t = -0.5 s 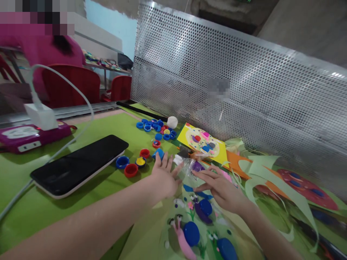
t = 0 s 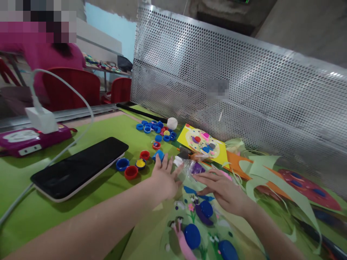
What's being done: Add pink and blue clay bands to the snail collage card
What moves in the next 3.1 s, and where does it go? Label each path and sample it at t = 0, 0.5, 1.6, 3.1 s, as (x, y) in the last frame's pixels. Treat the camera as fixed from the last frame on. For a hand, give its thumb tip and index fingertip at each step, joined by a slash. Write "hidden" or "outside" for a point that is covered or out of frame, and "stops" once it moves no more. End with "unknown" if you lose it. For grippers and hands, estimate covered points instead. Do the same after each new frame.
left hand: (180, 181)/(181, 164) (180, 180)/(181, 164) (173, 178)/(177, 163) (175, 177)/(175, 169)
right hand: (218, 195)/(192, 179) (218, 193)/(197, 173) (214, 203)/(205, 180) (227, 208)/(219, 186)

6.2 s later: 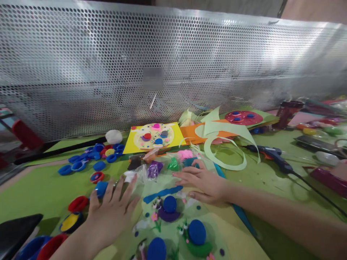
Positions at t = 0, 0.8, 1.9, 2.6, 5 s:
left hand: (130, 201)/(133, 186) (131, 202)/(133, 188) (136, 196)/(133, 180) (134, 198)/(133, 181) unknown
right hand: (187, 196)/(174, 175) (191, 195)/(176, 185) (189, 197)/(172, 178) (192, 189)/(174, 174) (190, 184)/(177, 178)

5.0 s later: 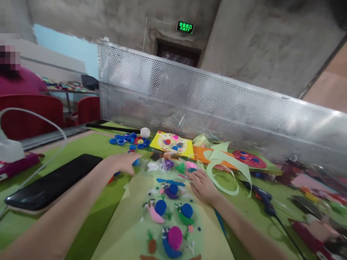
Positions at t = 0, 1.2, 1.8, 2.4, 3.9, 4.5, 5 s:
clear plastic bag of blue clay: hidden (175, 179) (182, 193) (183, 193) (177, 184) (175, 182) (176, 187)
right hand: (191, 181)/(184, 172) (190, 180)/(189, 177) (189, 189)/(186, 187) (190, 190)/(185, 183) (181, 196)/(190, 167) (184, 187)/(187, 166) (182, 201)/(181, 172)

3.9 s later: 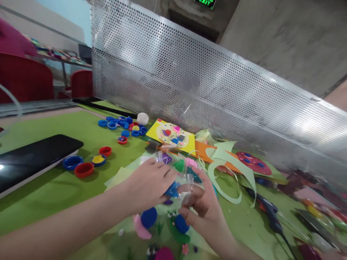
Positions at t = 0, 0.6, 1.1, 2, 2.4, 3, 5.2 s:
clear plastic bag of blue clay: (174, 189) (171, 186) (172, 192) (172, 187) (173, 189) (171, 180) (123, 161)
left hand: (167, 194)/(170, 179) (162, 186)/(168, 174) (162, 188)/(167, 180) (163, 190)/(167, 176) (162, 191)/(168, 178) (161, 185)/(166, 169) unknown
right hand: (178, 209)/(193, 170) (183, 197)/(190, 168) (177, 212)/(180, 174) (182, 202)/(188, 170) (177, 205)/(186, 172) (199, 176)/(202, 162) (192, 176)/(191, 165)

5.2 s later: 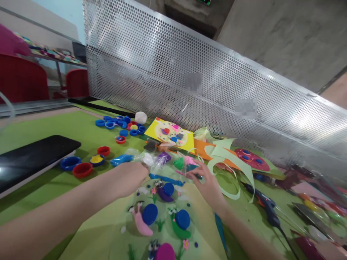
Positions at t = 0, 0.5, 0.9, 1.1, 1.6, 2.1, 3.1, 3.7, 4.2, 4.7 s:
right hand: (191, 174)/(190, 163) (187, 188)/(179, 170) (189, 190)/(175, 173) (190, 190)/(176, 175) (195, 186)/(182, 166) (192, 190)/(178, 169) (191, 191)/(177, 170) (192, 190)/(178, 172) (198, 194)/(183, 173) (200, 195)/(181, 174)

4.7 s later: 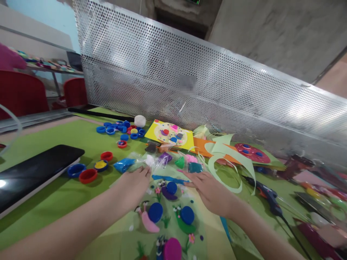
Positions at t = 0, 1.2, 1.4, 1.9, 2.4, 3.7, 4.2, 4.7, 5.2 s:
left hand: (132, 189)/(151, 171) (131, 192)/(150, 172) (132, 190)/(150, 172) (133, 196)/(150, 172) (131, 189)/(149, 172) (131, 191)/(151, 172) (131, 186)/(152, 173) stops
right hand: (202, 191)/(182, 173) (201, 189)/(185, 171) (203, 192)/(185, 173) (206, 196)/(183, 176) (206, 193)/(187, 167) (202, 194)/(181, 170) (202, 196)/(183, 174) (201, 195)/(181, 171) (206, 194)/(187, 168)

